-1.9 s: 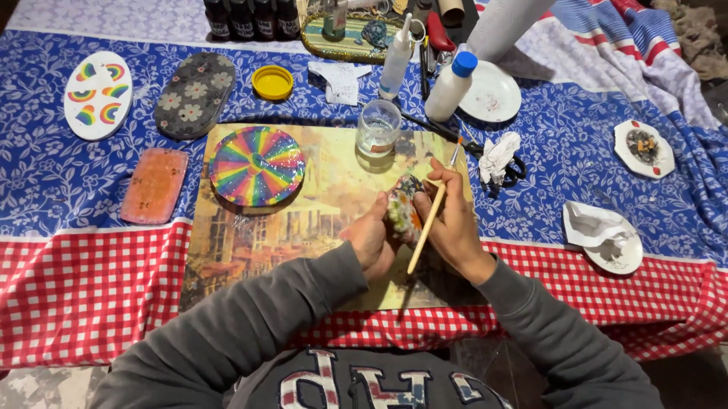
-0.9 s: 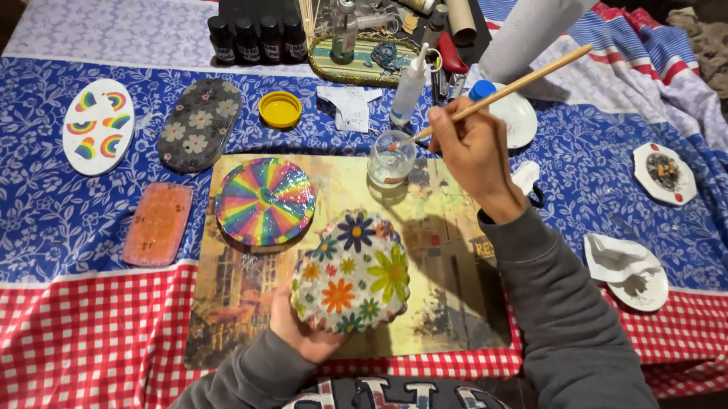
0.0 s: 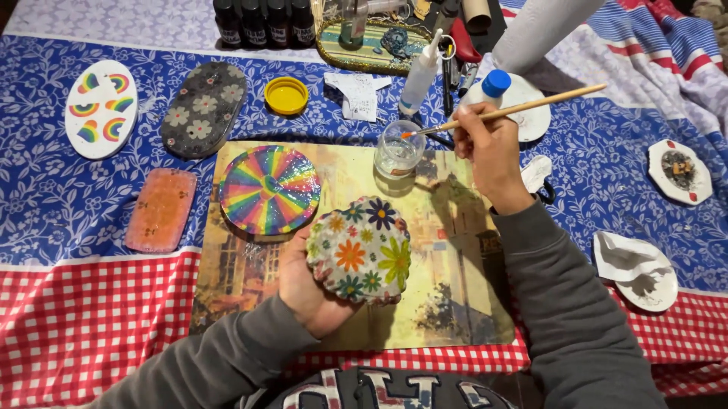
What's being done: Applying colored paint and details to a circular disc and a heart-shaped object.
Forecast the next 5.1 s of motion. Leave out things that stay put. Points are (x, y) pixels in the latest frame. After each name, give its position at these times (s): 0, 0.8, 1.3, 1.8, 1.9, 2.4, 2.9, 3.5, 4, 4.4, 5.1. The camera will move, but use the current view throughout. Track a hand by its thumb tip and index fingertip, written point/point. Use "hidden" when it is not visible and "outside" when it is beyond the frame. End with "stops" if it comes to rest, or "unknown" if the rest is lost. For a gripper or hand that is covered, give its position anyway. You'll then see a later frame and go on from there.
floral heart-shaped piece: (358, 251) (373, 263) (368, 254) (362, 241) (361, 241) (360, 240) (361, 242) (352, 230) (345, 221) (344, 221) (349, 226)
long wooden paintbrush: (504, 111) (485, 125) (483, 120) (509, 195) (501, 205) (511, 234) (501, 284) (503, 300) (509, 264) (481, 318) (539, 205)
left hand: (319, 220)/(363, 212) (326, 220)/(384, 226) (320, 215)/(380, 215) (310, 203)/(374, 201) (309, 203)/(370, 200) (307, 206)/(368, 202) (309, 209)/(370, 207) (301, 199)/(358, 191) (289, 194)/(346, 182) (287, 192)/(349, 180) (294, 198)/(356, 188)
right hand: (468, 107)/(461, 120) (468, 120)/(460, 122) (464, 112)/(462, 129) (434, 224)/(435, 220) (418, 224)/(419, 223) (425, 206)/(428, 203) (431, 236)/(436, 247) (411, 280)/(408, 274) (406, 274)/(409, 279) (398, 268)/(413, 270) (436, 209)/(441, 210)

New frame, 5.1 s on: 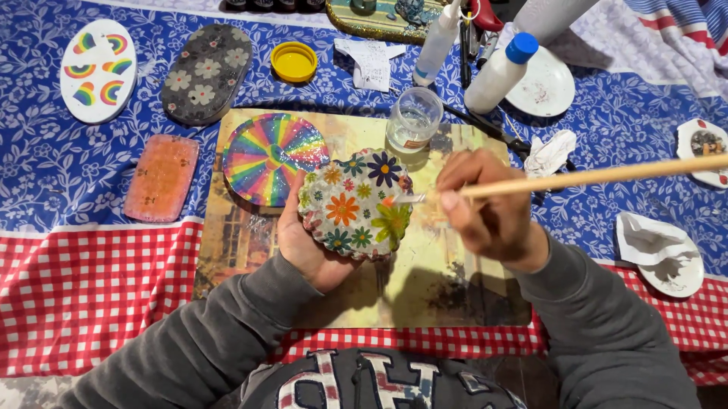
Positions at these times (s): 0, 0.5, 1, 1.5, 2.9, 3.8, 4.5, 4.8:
floral heart-shaped piece: (355, 204) (357, 210) (363, 217) stops
long wooden paintbrush: (557, 182) (515, 220) (545, 160) (520, 94) (500, 91) (492, 98) (491, 100) (516, 129)
left hand: (299, 174)/(363, 166) (302, 176)/(363, 169) (312, 181)/(369, 175) (317, 190)/(365, 180) (318, 189)/(364, 180) (319, 187)/(366, 180) stops
right hand: (447, 186)/(452, 187) (414, 259)/(416, 240) (443, 171)/(447, 169) (452, 95)/(461, 98) (478, 81)/(476, 100) (471, 85)/(470, 105) (479, 88)/(475, 98) (454, 146)/(450, 159)

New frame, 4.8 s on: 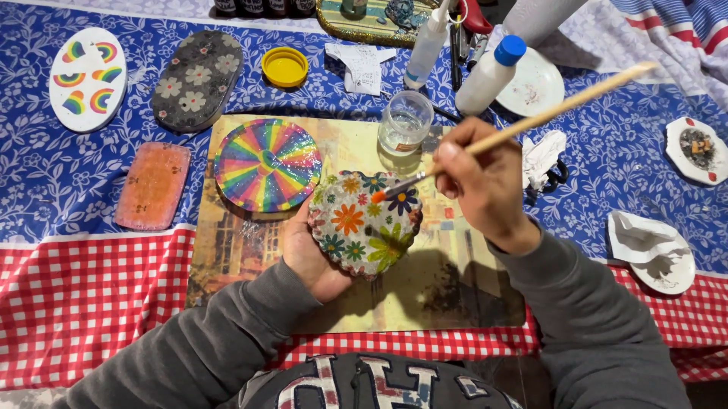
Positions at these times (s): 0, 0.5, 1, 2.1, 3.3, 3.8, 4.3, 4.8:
floral heart-shaped piece: (364, 223) (368, 229) (368, 230) (360, 226) (344, 211) (348, 216) (345, 212) (340, 206)
long wooden paintbrush: (512, 132) (553, 179) (567, 152) (572, 142) (574, 145) (575, 129) (574, 139) (571, 142)
left hand: (317, 189)/(367, 181) (319, 200)/(368, 191) (318, 201)/(364, 194) (307, 195)/(351, 185) (286, 188)/(340, 174) (293, 193)/(343, 180) (288, 192)/(340, 178) (285, 191)/(338, 178)
right hand: (450, 148)/(447, 161) (453, 175)/(454, 180) (455, 160)/(458, 174) (490, 138)/(487, 157) (500, 131)/(490, 153) (495, 124)/(483, 144) (499, 126)/(486, 148) (493, 128)/(479, 144)

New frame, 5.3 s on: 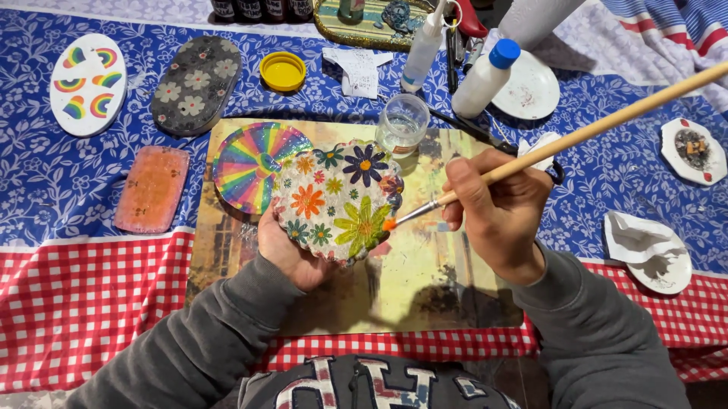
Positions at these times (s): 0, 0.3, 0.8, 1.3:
long wooden paintbrush: (557, 147) (562, 170) (553, 186) (556, 199)
right hand: (460, 162)/(456, 183) (477, 153)/(466, 156) (458, 189)/(452, 192) (465, 188)/(460, 191)

